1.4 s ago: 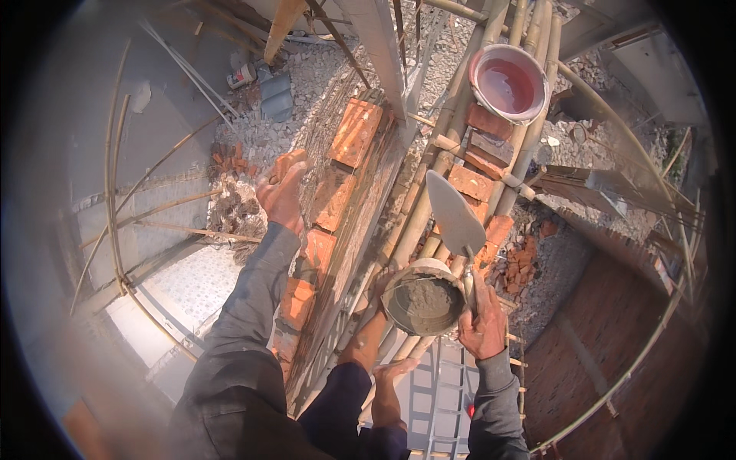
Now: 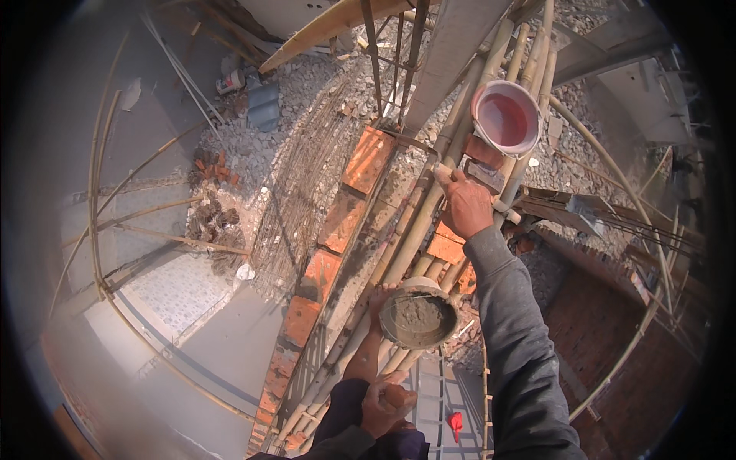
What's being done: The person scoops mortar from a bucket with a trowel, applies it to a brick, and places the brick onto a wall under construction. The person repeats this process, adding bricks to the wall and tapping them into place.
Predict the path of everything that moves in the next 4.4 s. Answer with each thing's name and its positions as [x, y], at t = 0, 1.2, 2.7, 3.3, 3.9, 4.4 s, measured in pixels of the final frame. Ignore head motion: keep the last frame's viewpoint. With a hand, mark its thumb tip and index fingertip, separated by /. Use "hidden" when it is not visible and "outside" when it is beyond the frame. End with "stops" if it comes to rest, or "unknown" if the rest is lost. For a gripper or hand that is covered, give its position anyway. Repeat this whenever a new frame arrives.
steel trowel with wooden handle: hidden [467, 265] [421, 332] [449, 346] [430, 298] [355, 202]
small orange brick piece: [397, 398] [400, 393] [403, 398] [408, 389] [407, 373] hidden
left hand: [411, 406]/[389, 385] [406, 402]/[394, 387] [407, 405]/[396, 392] [416, 395]/[404, 382] [412, 378]/[403, 368] [417, 373]/[406, 366]
right hand: [452, 202]/[442, 172] [472, 324]/[478, 311] [446, 349]/[453, 339] [476, 372]/[481, 359] [459, 349]/[461, 330] [370, 265]/[372, 266]

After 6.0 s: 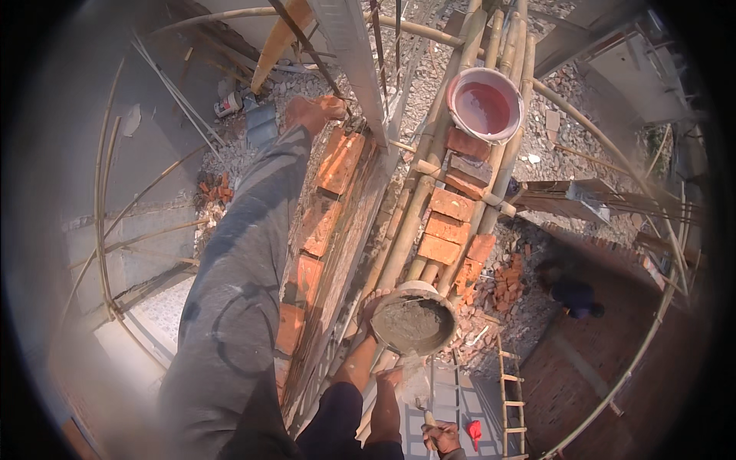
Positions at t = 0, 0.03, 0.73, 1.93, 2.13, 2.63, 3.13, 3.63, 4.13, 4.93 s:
steel trowel with wooden handle: [419, 389] [420, 389] [419, 372] [336, 159] [337, 152] [339, 138] [340, 145] [365, 241] [418, 280] [435, 313]
small orange brick piece: [330, 106] [333, 107] [348, 117] [358, 114] [360, 114] [360, 115] [360, 116] [359, 113] [355, 114] [306, 112]
left hand: [336, 114]/[317, 116] [339, 114]/[318, 115] [344, 116]/[342, 112] [344, 115]/[336, 108] [344, 114]/[331, 106] [344, 112]/[331, 103] [343, 127]/[343, 117] [364, 129]/[353, 114] [367, 121]/[354, 119] [316, 120]/[293, 101]
right hand: [424, 428]/[416, 431] [425, 429]/[417, 431] [427, 423]/[423, 424] [346, 201]/[349, 198] [346, 190]/[348, 195] [346, 177]/[352, 184] [346, 180]/[351, 187] [372, 303]/[380, 285] [416, 331]/[422, 322] [431, 365]/[426, 365]

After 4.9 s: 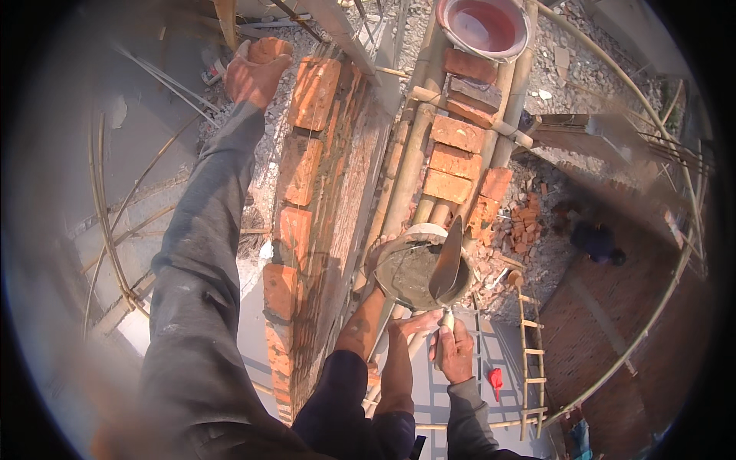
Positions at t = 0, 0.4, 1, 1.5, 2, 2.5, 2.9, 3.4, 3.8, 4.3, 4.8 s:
steel trowel with wooden handle: [446, 267] [485, 313] [495, 342] [473, 313] [463, 303] [473, 288] [494, 282] [511, 288] [522, 291] [488, 291] [484, 271]
small orange brick piece: [270, 52] [416, 279] [461, 332] [440, 285] [444, 275] [451, 276] [453, 273] hidden hidden hidden hidden
left hand: [282, 58]/[255, 44] [399, 285]/[421, 253] [466, 335]/[462, 316] [444, 288]/[438, 273] [443, 282]/[444, 263] [449, 278]/[448, 262] [444, 282]/[454, 264] [447, 269]/[451, 265] [445, 287]/[456, 282] [444, 258]/[459, 242] [403, 221]/[404, 208]
right hand: [443, 328]/[439, 328] [459, 367]/[459, 362] [468, 375]/[471, 372] [449, 345]/[453, 340] [443, 334]/[447, 330] [452, 322]/[453, 318] [460, 307]/[464, 304] [462, 259]/[454, 259] [499, 297]/[496, 295] [461, 301]/[462, 302] [453, 292]/[457, 291]

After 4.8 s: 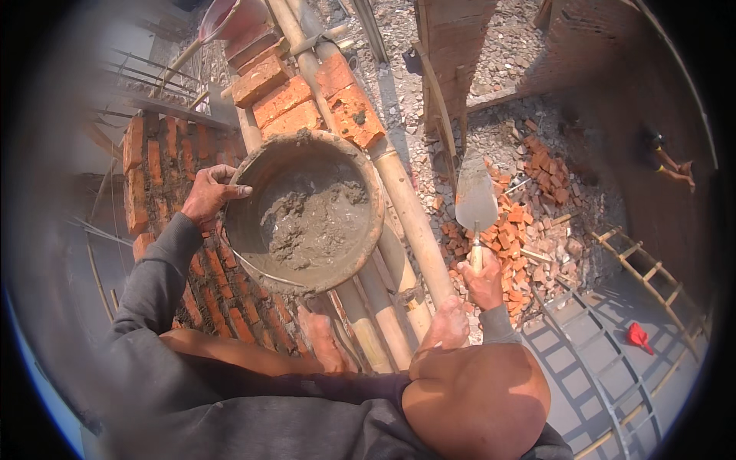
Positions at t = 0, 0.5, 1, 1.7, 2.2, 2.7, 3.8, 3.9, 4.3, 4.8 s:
steel trowel with wooden handle: [476, 199] [432, 190] [409, 202] [479, 276] [466, 203] [375, 184] [383, 191] [385, 194] [388, 194] [299, 161]
left hand: [249, 193]/[245, 180] [237, 144]/[240, 135] [200, 141]/[204, 132] [189, 159]/[186, 150] [198, 158]/[196, 146] [198, 153]/[196, 144] [208, 161]/[202, 147] [209, 160]/[203, 147] [210, 147]/[204, 137] [321, 201]/[333, 184]
right hand: [461, 264]/[468, 259] [438, 269]/[447, 255] [425, 276]/[431, 261] [478, 297]/[483, 301] [459, 256]/[463, 257] [388, 260]/[394, 249] [358, 266]/[377, 262] [358, 264]/[377, 262] [363, 270]/[377, 269] [304, 241]/[329, 192]

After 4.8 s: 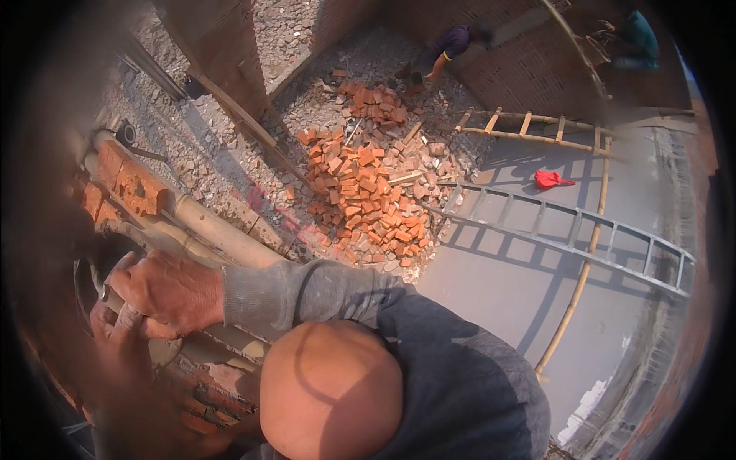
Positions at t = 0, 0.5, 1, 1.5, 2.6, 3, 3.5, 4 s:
left hand: [130, 301]/[135, 276] [45, 319]/[43, 309] [36, 326]/[38, 329] [48, 321]/[44, 306] [51, 323]/[52, 311] [39, 327]/[44, 324] stops
right hand: [142, 341]/[131, 288] [312, 224]/[315, 231] [335, 259]/[338, 251] [316, 261]/[321, 259] [323, 255]/[327, 250] [327, 262]/[331, 257] [323, 257]/[328, 252] [321, 257]/[325, 253]

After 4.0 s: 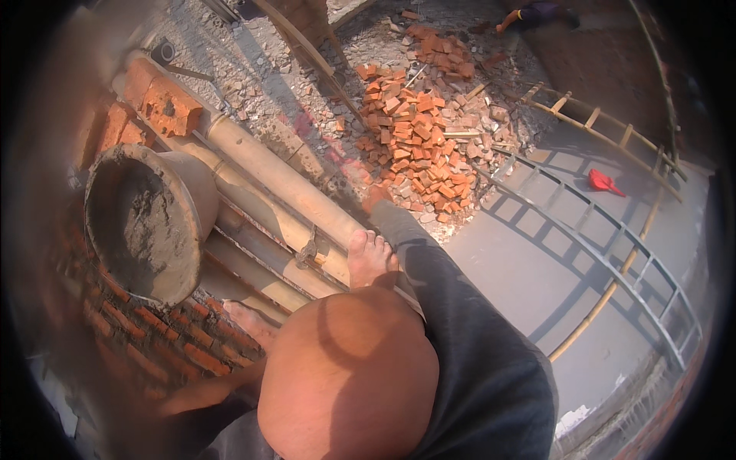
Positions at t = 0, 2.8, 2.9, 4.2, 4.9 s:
left hand: [48, 256]/[53, 254] [40, 270]/[45, 279] [40, 270]/[45, 279] [42, 264]/[45, 267] [41, 264]/[46, 276]

